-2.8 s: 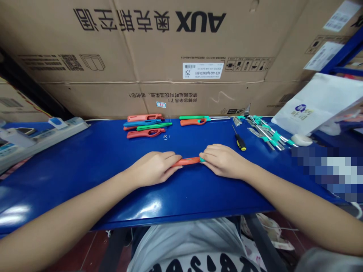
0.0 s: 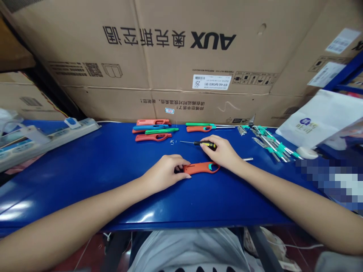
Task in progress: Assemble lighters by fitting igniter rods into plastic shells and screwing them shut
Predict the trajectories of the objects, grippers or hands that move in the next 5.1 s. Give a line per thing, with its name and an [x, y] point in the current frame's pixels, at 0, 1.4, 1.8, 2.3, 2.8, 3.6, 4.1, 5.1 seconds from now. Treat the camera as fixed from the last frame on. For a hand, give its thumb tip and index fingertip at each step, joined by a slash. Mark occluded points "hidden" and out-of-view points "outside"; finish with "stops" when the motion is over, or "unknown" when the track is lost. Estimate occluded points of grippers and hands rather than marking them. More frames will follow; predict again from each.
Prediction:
orange lighter with metal rod: [203, 168] [213, 174] stops
black and yellow screwdriver: [202, 143] [216, 145] [216, 147] [218, 147] [218, 160] [220, 157] [219, 158] [213, 153]
left hand: [191, 177]/[192, 166] [196, 175]/[197, 164] [196, 172]/[197, 173] [196, 174]/[197, 175] [199, 186]/[201, 187] [199, 190]/[205, 175] [199, 189]/[205, 175] [200, 188]/[202, 179]
right hand: [203, 144]/[199, 143] [222, 124]/[218, 137] [222, 124]/[217, 138] [223, 128]/[219, 140] [220, 158]/[211, 158] [216, 153]/[215, 158] [213, 158]/[213, 159] [207, 160]/[199, 136]

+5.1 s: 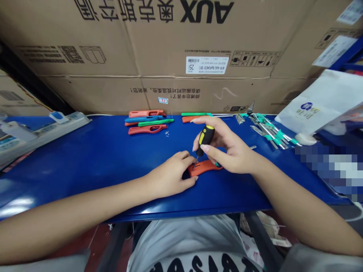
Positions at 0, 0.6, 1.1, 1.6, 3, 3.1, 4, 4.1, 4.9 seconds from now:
orange lighter with metal rod: [206, 165] [203, 165] [202, 165] [201, 166] stops
black and yellow screwdriver: [204, 142] [201, 146] [197, 149] [204, 153] [206, 152] [201, 152] [203, 151] [202, 153] [198, 153]
left hand: [196, 178]/[197, 170] [197, 180]/[191, 172] [198, 180]/[188, 174] [198, 180]/[191, 174] stops
right hand: [200, 150]/[191, 124] [198, 152]/[192, 125] [201, 152]/[187, 132] [199, 158]/[192, 140] [196, 160]/[192, 142] [203, 155]/[188, 136] [197, 157]/[193, 138] [198, 159]/[190, 139] [205, 153]/[187, 140]

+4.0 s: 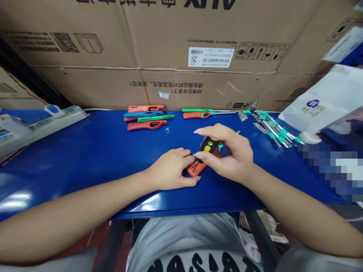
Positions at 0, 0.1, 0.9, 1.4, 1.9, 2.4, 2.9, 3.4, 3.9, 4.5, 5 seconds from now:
black and yellow screwdriver: [207, 148] [206, 150] [202, 150] [207, 148] [205, 149] [199, 149] [208, 154] [200, 146] [205, 148] [201, 147] [206, 148]
right hand: [200, 154]/[197, 134] [202, 156]/[193, 135] [209, 151]/[190, 136] [198, 156]/[195, 136] [209, 149]/[193, 135] [205, 150]/[190, 134] [197, 163]/[191, 143] [206, 149]/[188, 129] [200, 157]/[193, 137] [204, 152]/[189, 131] [196, 157]/[193, 135]

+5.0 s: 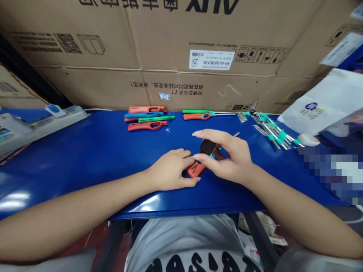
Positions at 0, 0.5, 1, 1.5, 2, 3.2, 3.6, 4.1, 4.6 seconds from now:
orange lighter with metal rod: [199, 167] [196, 169] [198, 166] [199, 167] [199, 166] [201, 164] [201, 160] [206, 154] [198, 113]
black and yellow screwdriver: [206, 149] [203, 154] [200, 149] [207, 146] [208, 147] [211, 145] [247, 109] [257, 134] [265, 141]
left hand: [199, 179]/[192, 172] [199, 179]/[193, 172] [199, 178]/[193, 171] [199, 179]/[191, 172] [198, 178]/[189, 172] [198, 177]/[187, 173] [180, 173]/[175, 167] [197, 160]/[198, 155] [188, 115]/[189, 113]
right hand: [196, 158]/[193, 136] [199, 164]/[191, 142] [204, 153]/[188, 133] [199, 154]/[193, 137] [206, 150]/[189, 128] [210, 142]/[191, 132] [236, 107]/[250, 108] [247, 134]/[249, 127] [254, 138]/[256, 132]

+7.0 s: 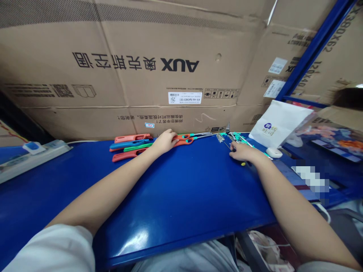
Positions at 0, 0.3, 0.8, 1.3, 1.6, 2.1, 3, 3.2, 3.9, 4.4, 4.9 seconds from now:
red plastic shell half: [126, 156] [126, 156] [126, 156] [126, 156] [126, 156] [126, 156] [126, 156] [138, 152] [130, 156] [176, 191] [176, 182]
red plastic shell half: hidden hidden hidden hidden hidden hidden hidden hidden hidden [176, 194] [176, 185]
left hand: [177, 139]/[177, 139] [177, 139]/[176, 138] [179, 139]/[178, 137] [176, 142]/[178, 139] [175, 143]/[178, 140] [174, 143]/[178, 140] [163, 144]/[163, 140] [146, 151]/[145, 149] [130, 162]/[128, 162] [176, 197]/[179, 189] [169, 192]/[177, 173]
right hand: [232, 155]/[231, 153] [232, 155]/[231, 152] [234, 155]/[233, 152] [235, 154]/[234, 152] [234, 155]/[234, 152] [233, 155]/[233, 152] [235, 154]/[233, 151] [229, 147]/[231, 146] [208, 155]/[207, 156] [186, 199]/[185, 191] [187, 191]/[190, 186]

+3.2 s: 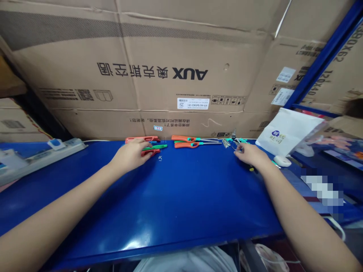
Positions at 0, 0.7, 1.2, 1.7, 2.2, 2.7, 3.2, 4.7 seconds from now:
red plastic shell half: [146, 153] [139, 157] [181, 192] [182, 184] [182, 177] [186, 169] [183, 196] [185, 189]
red plastic shell half: hidden hidden [181, 195] [182, 187] [181, 181] [181, 180] [179, 177] [186, 176]
left hand: [154, 152]/[153, 151] [139, 162]/[137, 162] [182, 199]/[185, 191] [175, 193]/[183, 175] [178, 184]/[179, 170] [177, 186]/[179, 166] [177, 182]/[179, 170] [179, 195]/[188, 180]
right hand: [235, 152]/[236, 152] [214, 159]/[212, 160] [191, 201]/[191, 193] [192, 193]/[195, 188] [191, 188]/[195, 183] [193, 159]/[199, 166] [191, 185]/[195, 187] [246, 156]/[246, 152]

